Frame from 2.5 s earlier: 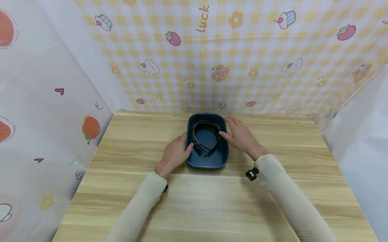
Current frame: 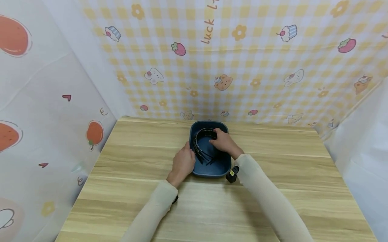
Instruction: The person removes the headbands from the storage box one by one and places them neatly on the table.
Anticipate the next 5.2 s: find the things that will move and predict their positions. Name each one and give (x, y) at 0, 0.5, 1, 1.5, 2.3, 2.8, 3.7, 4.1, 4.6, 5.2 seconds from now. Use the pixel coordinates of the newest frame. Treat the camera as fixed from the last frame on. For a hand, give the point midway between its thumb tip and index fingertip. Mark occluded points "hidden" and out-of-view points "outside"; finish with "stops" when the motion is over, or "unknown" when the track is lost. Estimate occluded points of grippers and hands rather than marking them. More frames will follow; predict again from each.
black toothed headband: (207, 145) (207, 143) (207, 144) (209, 141) (212, 137) (214, 134) (234, 130) (243, 131) (246, 133) (244, 138)
right hand: (210, 135) (213, 133) (214, 135) (217, 134) (222, 130) (226, 128) (245, 123) (254, 123) (258, 127) (254, 131)

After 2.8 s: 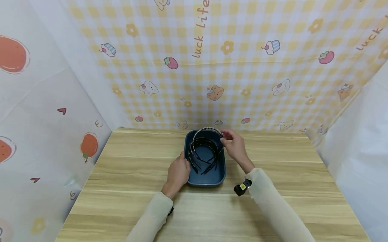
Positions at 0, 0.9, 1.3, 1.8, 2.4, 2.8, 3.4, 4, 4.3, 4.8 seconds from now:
black toothed headband: (207, 142) (227, 138) (236, 138) (239, 140) (237, 145) (236, 146) stops
right hand: (219, 135) (237, 130) (246, 130) (250, 134) (247, 138) (246, 140) (246, 141) (246, 141) (246, 140) (240, 135)

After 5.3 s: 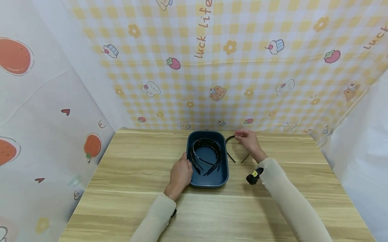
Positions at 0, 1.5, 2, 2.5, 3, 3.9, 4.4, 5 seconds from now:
right hand: (234, 135) (210, 142) (206, 144) stops

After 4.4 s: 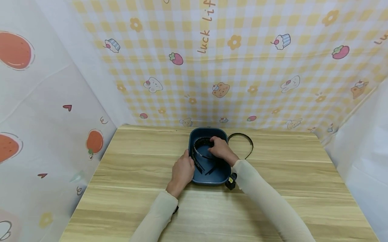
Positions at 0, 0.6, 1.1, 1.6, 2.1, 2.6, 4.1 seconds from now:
black headband: hidden hidden hidden hidden hidden (209, 151) (215, 140)
right hand: (207, 145) (208, 144) (209, 145) (209, 148) (209, 149) (212, 144) (220, 131)

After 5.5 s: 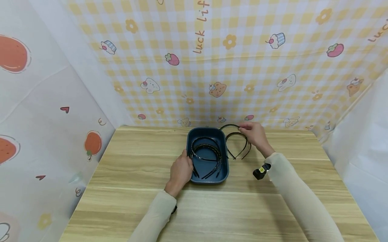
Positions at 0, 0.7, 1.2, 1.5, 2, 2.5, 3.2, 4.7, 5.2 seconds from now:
black headband: (233, 140) (242, 142) (252, 143) (257, 143) (264, 144) (266, 147) stops
right hand: (237, 127) (248, 130) (258, 132) (263, 133) (271, 134) (274, 137) (273, 136) (229, 129) (214, 132)

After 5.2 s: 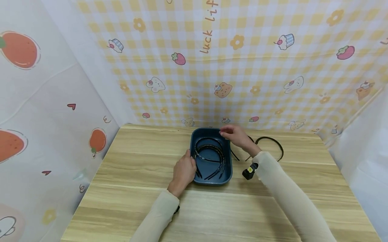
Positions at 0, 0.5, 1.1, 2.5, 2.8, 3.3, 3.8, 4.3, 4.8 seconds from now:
thin black headband: (209, 150) (209, 150) (208, 150) (207, 153) (207, 157) (207, 160) (211, 154) (221, 146) (232, 144)
right hand: (218, 132) (210, 135) (207, 137) (206, 141) (205, 143) (209, 149) (218, 142) (228, 136) (240, 134)

